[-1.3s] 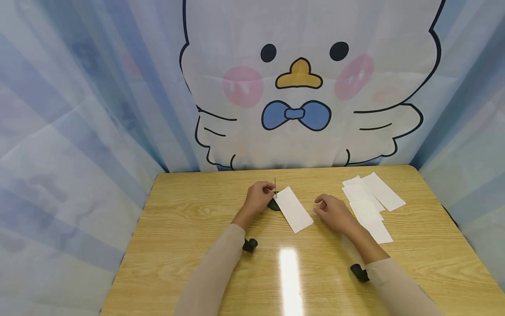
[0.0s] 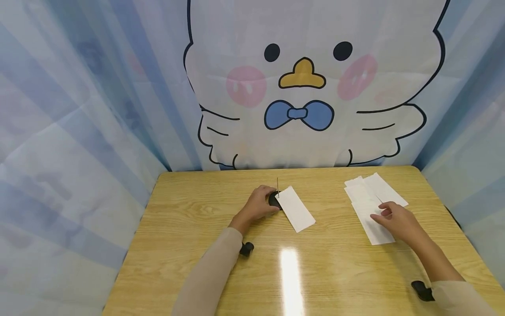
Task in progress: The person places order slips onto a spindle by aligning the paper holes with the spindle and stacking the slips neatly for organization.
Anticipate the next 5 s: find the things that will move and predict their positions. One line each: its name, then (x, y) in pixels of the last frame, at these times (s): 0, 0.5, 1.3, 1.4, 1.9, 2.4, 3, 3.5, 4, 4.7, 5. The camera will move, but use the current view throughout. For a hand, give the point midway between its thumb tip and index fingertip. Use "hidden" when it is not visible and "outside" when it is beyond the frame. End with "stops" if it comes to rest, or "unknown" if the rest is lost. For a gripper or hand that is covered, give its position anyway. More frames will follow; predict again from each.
white paper order slip: (372, 223) (374, 222) (373, 221) (373, 221) (374, 221) (374, 219) (376, 210) (365, 201) (361, 193) (330, 179) (319, 176)
left hand: (280, 198) (280, 198) (280, 198) (280, 198) (280, 198) (280, 198) (280, 198) (277, 195) (273, 187) (271, 173) (277, 168)
right hand: (375, 211) (380, 224) (381, 225) (382, 225) (384, 225) (385, 218) (387, 208) (378, 197) (371, 190) (342, 175) (331, 172)

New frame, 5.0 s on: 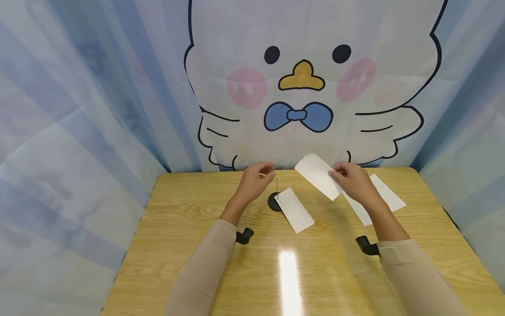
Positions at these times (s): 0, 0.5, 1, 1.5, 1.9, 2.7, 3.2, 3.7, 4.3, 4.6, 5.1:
white paper order slip: (320, 176) (307, 176) (300, 179) (298, 183) (296, 185) (296, 185) (296, 185) (296, 186) (294, 187) stops
right hand: (330, 173) (318, 174) (310, 176) (308, 182) (305, 184) (305, 183) (305, 183) (304, 185) (303, 188) stops

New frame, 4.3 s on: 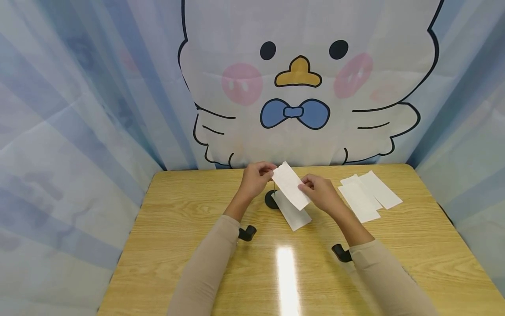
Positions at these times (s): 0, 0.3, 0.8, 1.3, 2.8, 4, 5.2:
white paper order slip: (291, 185) (291, 187) (291, 187) (291, 186) (291, 205) stops
left hand: (276, 171) (277, 171) (276, 171) (277, 171) (278, 188) (277, 192) (275, 195)
right hand: (300, 186) (300, 187) (299, 187) (300, 186) (302, 203) (303, 206) (354, 199)

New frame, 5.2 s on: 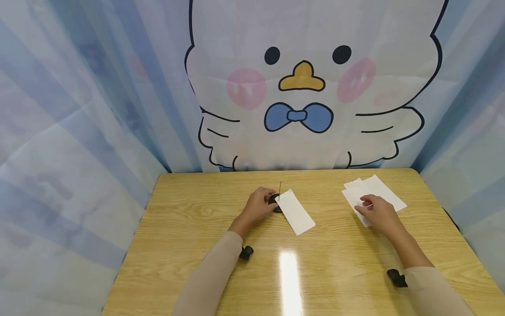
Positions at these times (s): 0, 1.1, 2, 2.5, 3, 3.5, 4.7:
white paper order slip: (358, 202) (362, 206) (360, 206) (360, 206) (361, 206) (363, 204) (349, 194)
right hand: (357, 202) (372, 214) (372, 212) (371, 212) (374, 208) (376, 204) (362, 194)

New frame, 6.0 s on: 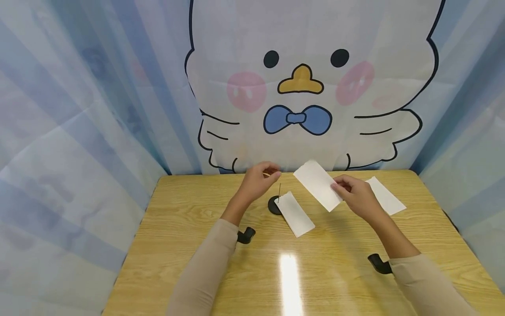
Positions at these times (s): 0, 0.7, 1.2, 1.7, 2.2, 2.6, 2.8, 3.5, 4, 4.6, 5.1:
white paper order slip: (319, 185) (304, 187) (301, 187) (300, 190) (300, 192) (300, 192) (299, 193) (299, 194) (299, 194) (300, 194) (298, 203)
left hand: (282, 172) (285, 174) (283, 174) (283, 177) (282, 178) (282, 179) (283, 179) (283, 179) (283, 178) (283, 179) (282, 187)
right hand: (332, 184) (316, 186) (312, 189) (311, 191) (310, 193) (310, 194) (310, 195) (310, 196) (310, 196) (310, 196) (309, 204)

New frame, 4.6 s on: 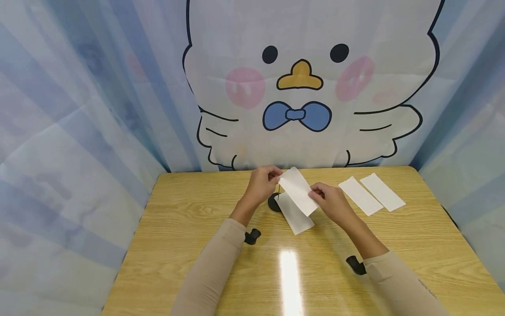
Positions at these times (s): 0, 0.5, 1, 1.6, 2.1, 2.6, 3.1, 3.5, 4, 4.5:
white paper order slip: (299, 191) (298, 200) (297, 206) (295, 210) stops
left hand: (282, 176) (282, 185) (282, 189) (281, 194) (280, 197) (281, 198) (280, 198) (279, 195) (279, 197) (280, 202)
right hand: (310, 193) (309, 201) (308, 208) (306, 212) (307, 215) (307, 216) (309, 215) (326, 208) (359, 196) (369, 198)

